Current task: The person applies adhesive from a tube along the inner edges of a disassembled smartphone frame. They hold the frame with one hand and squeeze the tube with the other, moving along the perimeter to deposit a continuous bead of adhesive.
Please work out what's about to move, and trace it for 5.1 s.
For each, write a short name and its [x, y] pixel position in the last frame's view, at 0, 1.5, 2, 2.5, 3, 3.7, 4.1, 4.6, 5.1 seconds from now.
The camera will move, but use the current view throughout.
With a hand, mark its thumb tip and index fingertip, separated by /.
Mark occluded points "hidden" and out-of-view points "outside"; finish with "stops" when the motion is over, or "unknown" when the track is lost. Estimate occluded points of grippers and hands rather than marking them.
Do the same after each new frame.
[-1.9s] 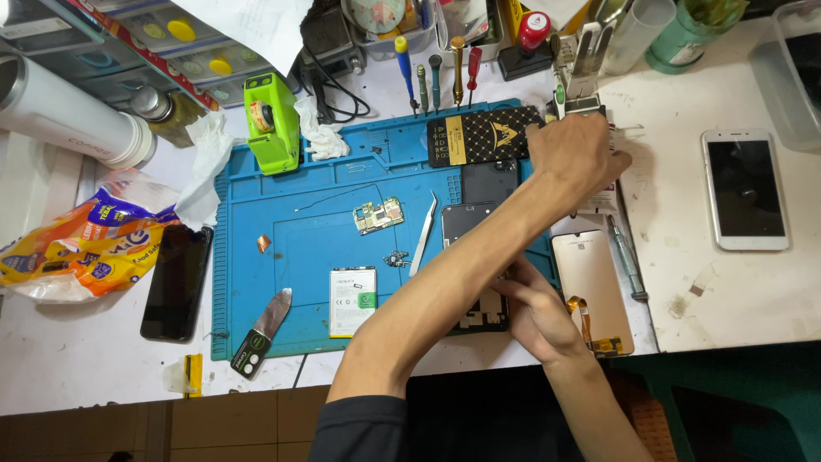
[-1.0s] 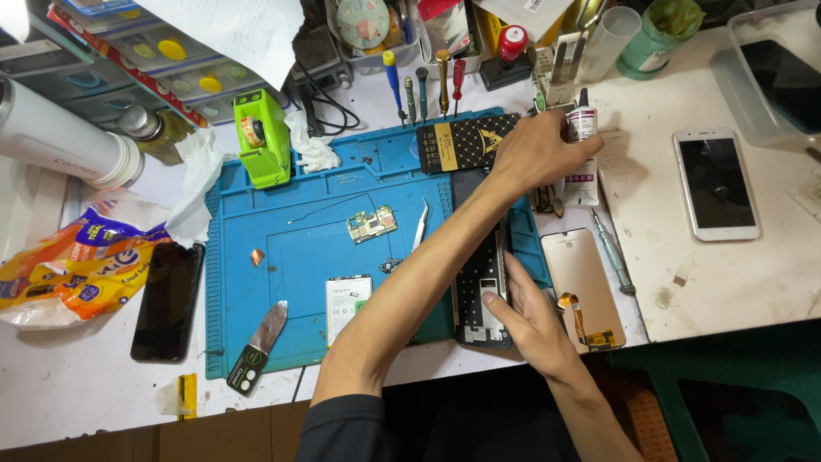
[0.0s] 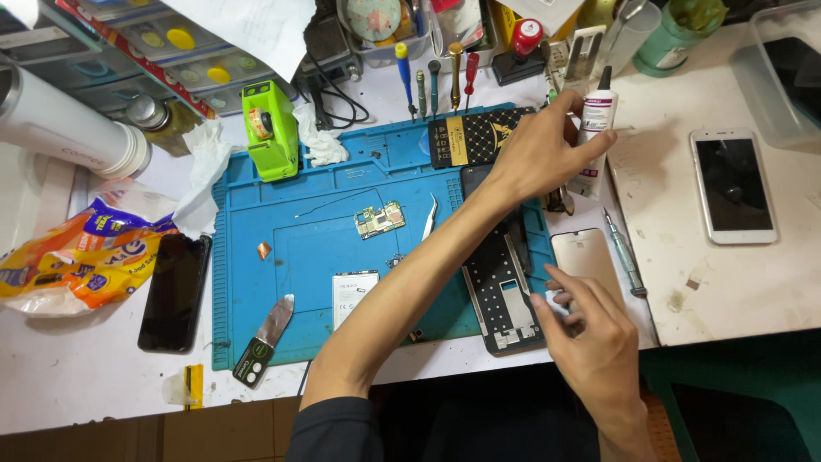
white and purple adhesive tube: [593, 139] [475, 277] [472, 280] [481, 282] [476, 290] [458, 295] [460, 296] [464, 298] [468, 298]
small black tube cap: [605, 77] [413, 252] [386, 252] [361, 253] [339, 253] stops
left hand: [613, 135]/[588, 125] [414, 260]/[413, 258] [407, 264]/[412, 263] [336, 254]/[335, 254] [398, 282]/[397, 276] [377, 271]/[378, 269] [376, 270]/[383, 274] [318, 265]/[334, 276] [275, 285]/[282, 291]
right hand: [533, 300]/[546, 266] [483, 294]/[466, 269] [482, 298]/[465, 275] [487, 304]/[477, 276] [481, 312]/[469, 286] [465, 318]/[454, 304] [471, 319]/[460, 307] [472, 321]/[461, 308] [476, 323]/[459, 301]

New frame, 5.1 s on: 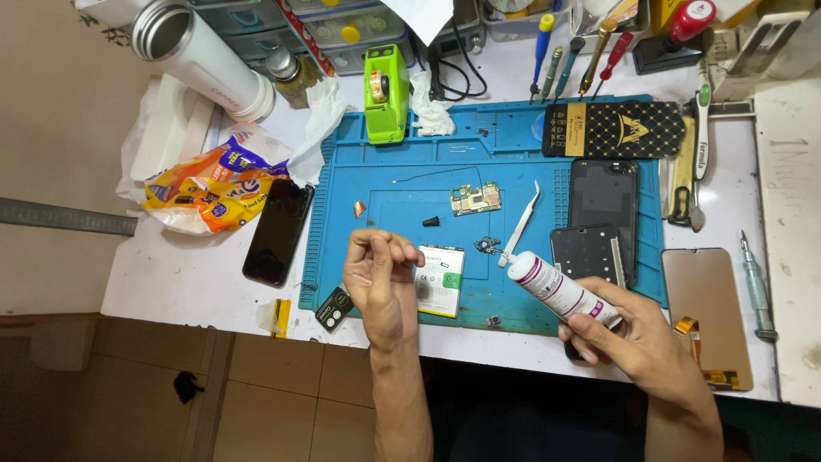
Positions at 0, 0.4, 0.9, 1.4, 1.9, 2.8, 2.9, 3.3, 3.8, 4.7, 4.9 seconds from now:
white and purple adhesive tube: [563, 293] [551, 298] [548, 297] [532, 274] [480, 251] [449, 252] [454, 250] [446, 252] [455, 253] [487, 281] [488, 282]
black perforated smartphone frame: [591, 290] [591, 290] [591, 290] [591, 290] [597, 294] [570, 287] [563, 284] [561, 284] [582, 296] [574, 306] [575, 307]
left hand: [382, 239]/[387, 246] [383, 238]/[394, 247] [339, 234]/[365, 265] [520, 254]/[533, 248] [462, 233]/[483, 198] [447, 274]/[429, 217] [455, 273]/[433, 214] [427, 285]/[446, 224] [478, 252]/[479, 217] [523, 268]/[532, 293] [522, 271]/[529, 288]
right hand: [570, 320]/[552, 294] [558, 324]/[545, 302] [555, 324]/[539, 301] [538, 301]/[523, 282] [585, 291]/[634, 239] [602, 262]/[561, 242] [603, 262]/[554, 243] [612, 253]/[550, 241] [633, 247]/[557, 235] [630, 273]/[571, 260] [632, 274]/[573, 258]

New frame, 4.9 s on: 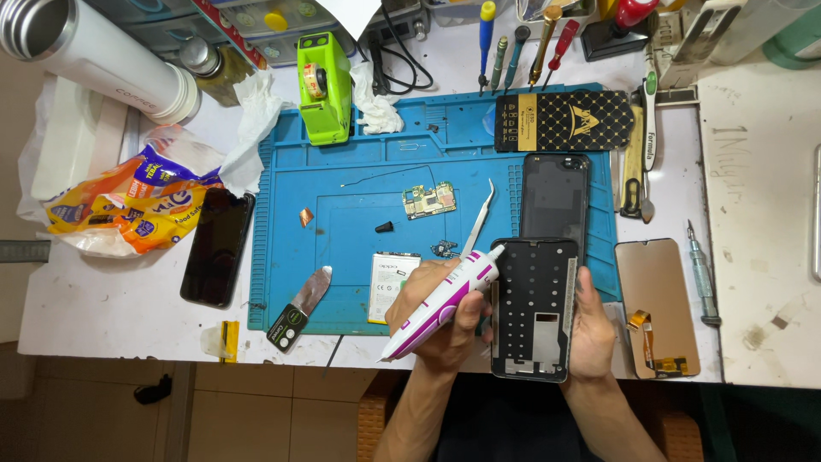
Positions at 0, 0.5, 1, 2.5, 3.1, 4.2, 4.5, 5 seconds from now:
left hand: [473, 294]/[484, 302] [483, 294]/[458, 272] [482, 294]/[461, 274] [485, 292]/[463, 271] [479, 290]/[457, 272] [469, 287]/[450, 273] [472, 288]/[450, 271] [477, 294]/[457, 273]

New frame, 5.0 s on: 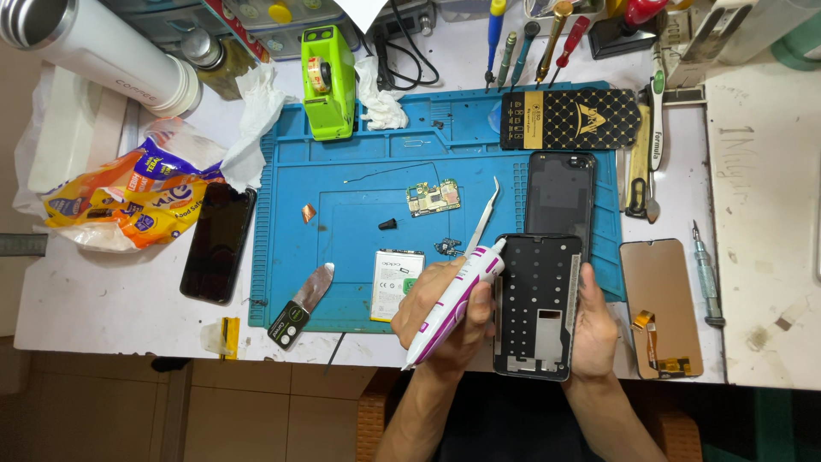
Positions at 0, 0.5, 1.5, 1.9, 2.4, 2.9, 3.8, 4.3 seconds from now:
white and purple adhesive tube: [453, 304] [453, 303] [451, 304] [438, 309] [385, 232] [407, 233] [423, 244] [425, 247]
left hand: [484, 291]/[463, 271] [482, 284]/[455, 269] [482, 282]/[457, 269] [466, 288]/[450, 279] [427, 248]/[424, 202] [442, 242]/[444, 227] [461, 256]/[460, 240] [462, 258]/[463, 239]
right hand: [589, 270]/[533, 255] [587, 271]/[532, 254] [584, 273]/[526, 251] [591, 263]/[504, 249] [589, 254]/[519, 246] [590, 266]/[518, 258] [587, 263]/[508, 265] [587, 262]/[506, 266]

